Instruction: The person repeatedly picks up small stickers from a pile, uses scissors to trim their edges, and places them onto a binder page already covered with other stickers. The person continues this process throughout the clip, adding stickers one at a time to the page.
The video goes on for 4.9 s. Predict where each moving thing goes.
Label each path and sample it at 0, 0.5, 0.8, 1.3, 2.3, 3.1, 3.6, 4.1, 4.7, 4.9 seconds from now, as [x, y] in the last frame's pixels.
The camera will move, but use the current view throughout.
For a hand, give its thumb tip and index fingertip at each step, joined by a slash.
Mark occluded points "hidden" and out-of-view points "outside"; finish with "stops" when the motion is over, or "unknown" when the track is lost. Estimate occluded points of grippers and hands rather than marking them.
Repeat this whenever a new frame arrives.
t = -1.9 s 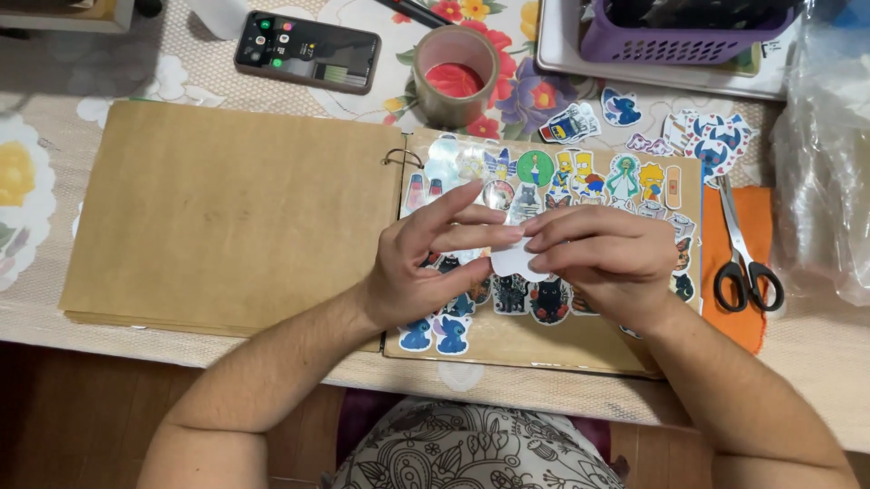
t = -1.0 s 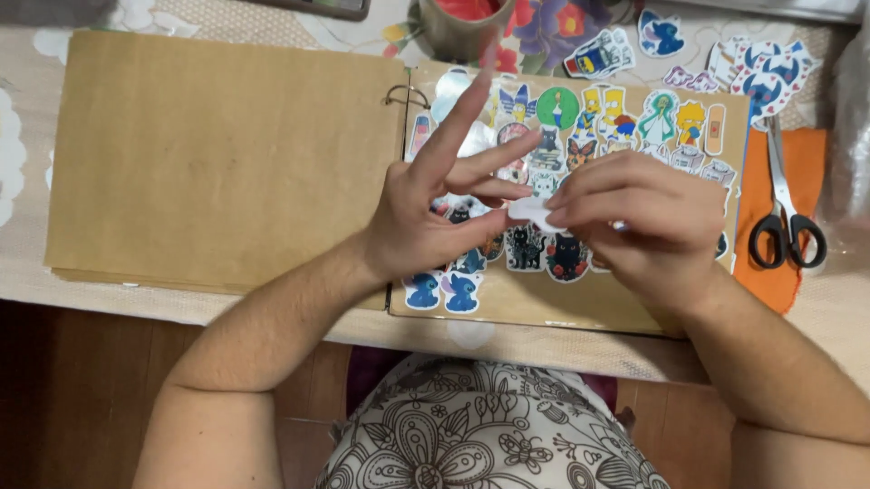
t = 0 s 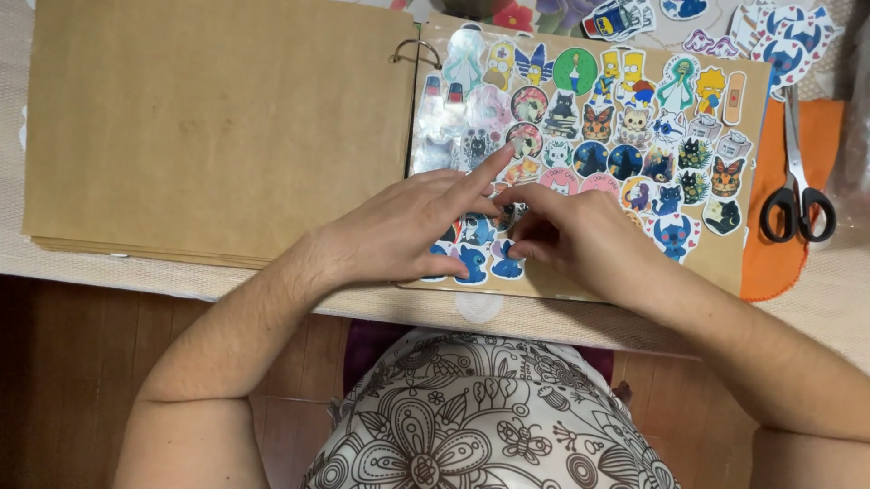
piece of clear tape: hidden hidden hidden hidden [535, 145] [633, 152] [666, 178] [692, 180] [676, 174] [673, 182]
left hand: [472, 286]/[510, 148] [470, 264]/[512, 160] [463, 249]/[526, 153] [505, 141]/[503, 125] [515, 160]/[530, 139] [600, 190]/[605, 189] [669, 186]/[690, 212] [678, 188]/[747, 77] [663, 172]/[689, 72] [664, 172]/[661, 170]
right hand: [512, 254]/[499, 208] [552, 198]/[568, 192] [603, 161]/[620, 154] [849, 120]/[851, 114] [552, 145]/[549, 128] [683, 150]/[674, 147] [684, 187]/[668, 178] [694, 193]/[689, 182] [679, 179]/[695, 181] [661, 201]/[695, 187]

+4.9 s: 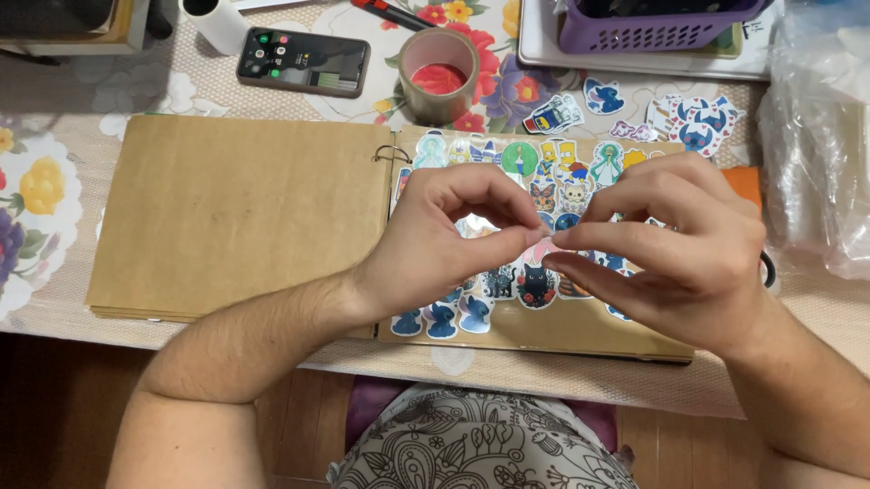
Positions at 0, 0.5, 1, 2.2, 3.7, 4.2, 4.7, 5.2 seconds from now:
black-handled scissors: [768, 268] [768, 268] [768, 268] hidden [589, 247] [598, 244] [590, 258] [693, 257]
piece of clear tape: [548, 236] [552, 243] [564, 243] [582, 225] [583, 190] [580, 189] [564, 202] [549, 191]
left hand: [541, 230]/[537, 228] [539, 269]/[548, 197] [559, 248]/[559, 240] [571, 229]/[573, 221] [565, 199]/[576, 188] [563, 193]/[574, 184] [560, 204]/[595, 141] [540, 187]/[550, 136]
right hand: [545, 251]/[562, 239] [562, 241]/[576, 241] [560, 256]/[579, 250] [585, 231]/[605, 223] [544, 293]/[570, 246] [551, 281]/[580, 257] [598, 343]/[576, 310] [638, 297]/[667, 242]

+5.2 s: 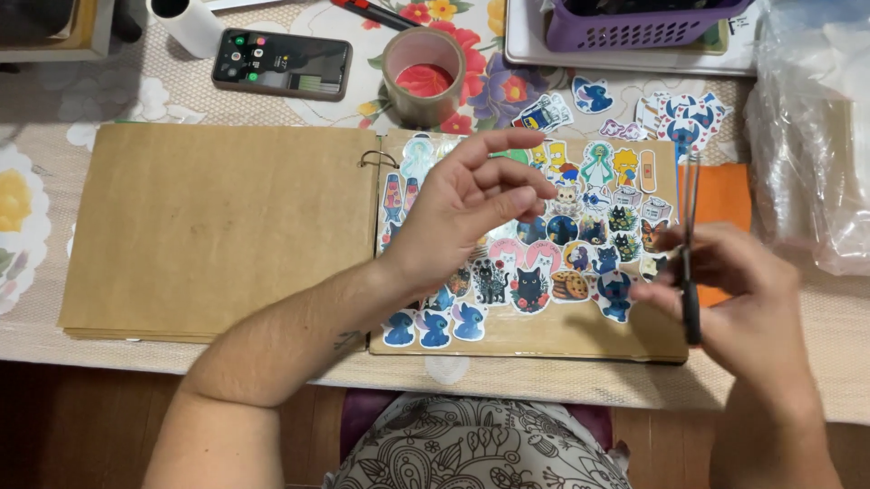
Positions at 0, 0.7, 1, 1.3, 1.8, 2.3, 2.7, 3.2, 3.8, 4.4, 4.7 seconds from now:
black-handled scissors: [688, 258] hidden hidden hidden [714, 256] stops
small blue Stitch sticker: [591, 95] [591, 95] [581, 88] [589, 89] [453, 260] [453, 278] [462, 278] [512, 325] [502, 324] stops
left hand: [533, 193]/[541, 139] [450, 190]/[447, 171] [454, 192]/[458, 187] [452, 191]/[466, 196] [455, 205]/[470, 195] [479, 273]/[480, 248] [476, 274]/[479, 249] [446, 220]/[481, 228] [470, 212]/[483, 222] [456, 205]/[468, 181] [450, 202]/[464, 179]
right hand: [633, 299]/[661, 243] [602, 95]/[617, 75] [593, 109]/[613, 82] [603, 103]/[630, 83] [504, 259]/[501, 265] [500, 282]/[490, 292] [494, 286]/[494, 289] [529, 330]/[528, 311] [515, 331]/[516, 303] [550, 221]/[555, 227] [571, 96]/[602, 81]

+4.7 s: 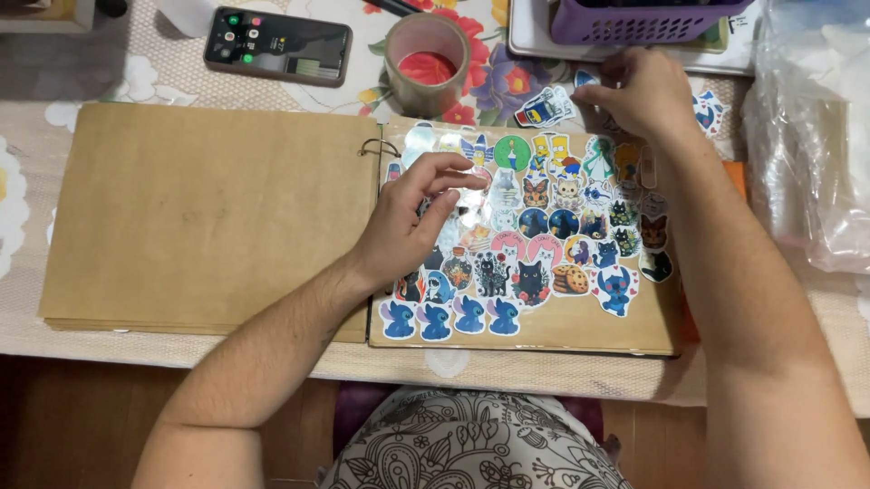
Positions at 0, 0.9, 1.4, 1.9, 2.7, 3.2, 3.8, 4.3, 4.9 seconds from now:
Stitch sticker with hearts: hidden hidden hidden [632, 72] [541, 176] [497, 230] [479, 227] [549, 256] [567, 318]
bunch of loose stickers: [707, 111] [685, 117] [673, 114] [609, 80] [573, 101] stops
left hand: [455, 193]/[469, 169] [472, 216]/[479, 201] [471, 217]/[478, 203] [472, 215]/[478, 202] [473, 224]/[458, 128] [476, 226]/[492, 193] [462, 213]/[458, 172] [500, 298]/[509, 217] [508, 330]/[520, 313]
right hand: [571, 91]/[602, 77] [692, 145]/[674, 120] [670, 139]/[685, 94] [620, 79]/[618, 65] [558, 175]/[563, 177] [514, 254]/[504, 248] [488, 218]/[484, 211] [566, 256]/[568, 245] [585, 309]/[581, 276]

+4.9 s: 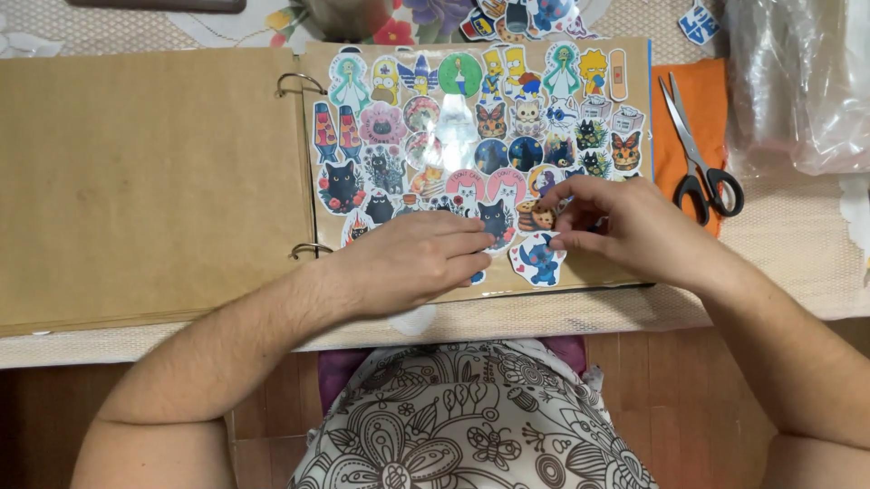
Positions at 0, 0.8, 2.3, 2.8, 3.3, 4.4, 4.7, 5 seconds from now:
Stitch sticker with hearts: [537, 258] [516, 259] [538, 257] stops
left hand: [473, 279]/[484, 259] [471, 274]/[480, 255] [491, 323]/[529, 246] [514, 340]/[545, 257] [521, 286]/[560, 229] [471, 156]/[483, 147] [476, 172]/[488, 145] [472, 154]/[482, 131]
right hand: [554, 246]/[549, 210] [532, 250]/[528, 222] [582, 283]/[552, 274] [585, 15]/outside outside outside outside unknown

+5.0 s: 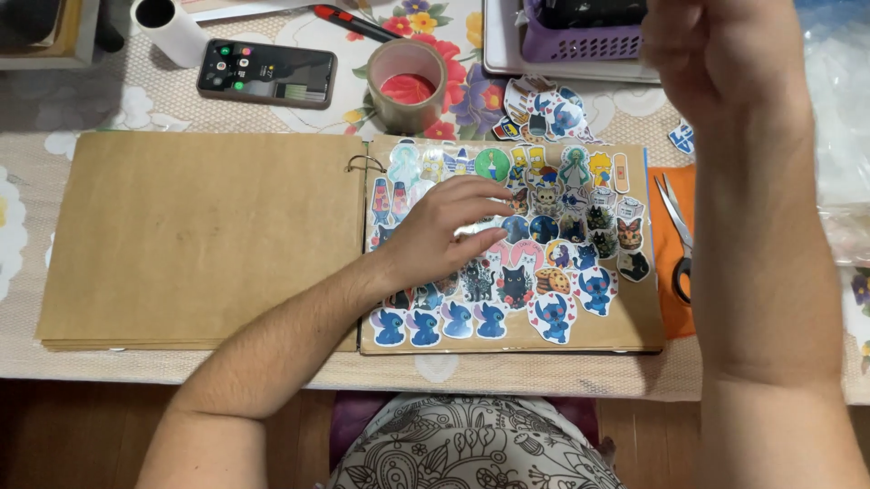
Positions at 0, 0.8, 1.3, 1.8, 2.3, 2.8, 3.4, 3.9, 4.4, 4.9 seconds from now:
black-handled scissors: [684, 242] [684, 242] [684, 242] [684, 242] [696, 260] [706, 259] hidden hidden hidden [459, 321]
piece of clear tape: hidden [506, 214] [506, 209] [491, 197] [568, 177] [554, 168] [556, 178] [551, 171] [549, 175] [551, 146]
left hand: [504, 231]/[513, 213] [494, 211]/[488, 210] [495, 209]/[488, 199] [481, 202]/[482, 198] [550, 187]/[554, 176] [533, 181]/[536, 165] [533, 191]/[544, 180] [534, 183]/[549, 175] [539, 188]/[549, 182] [534, 165]/[496, 35]

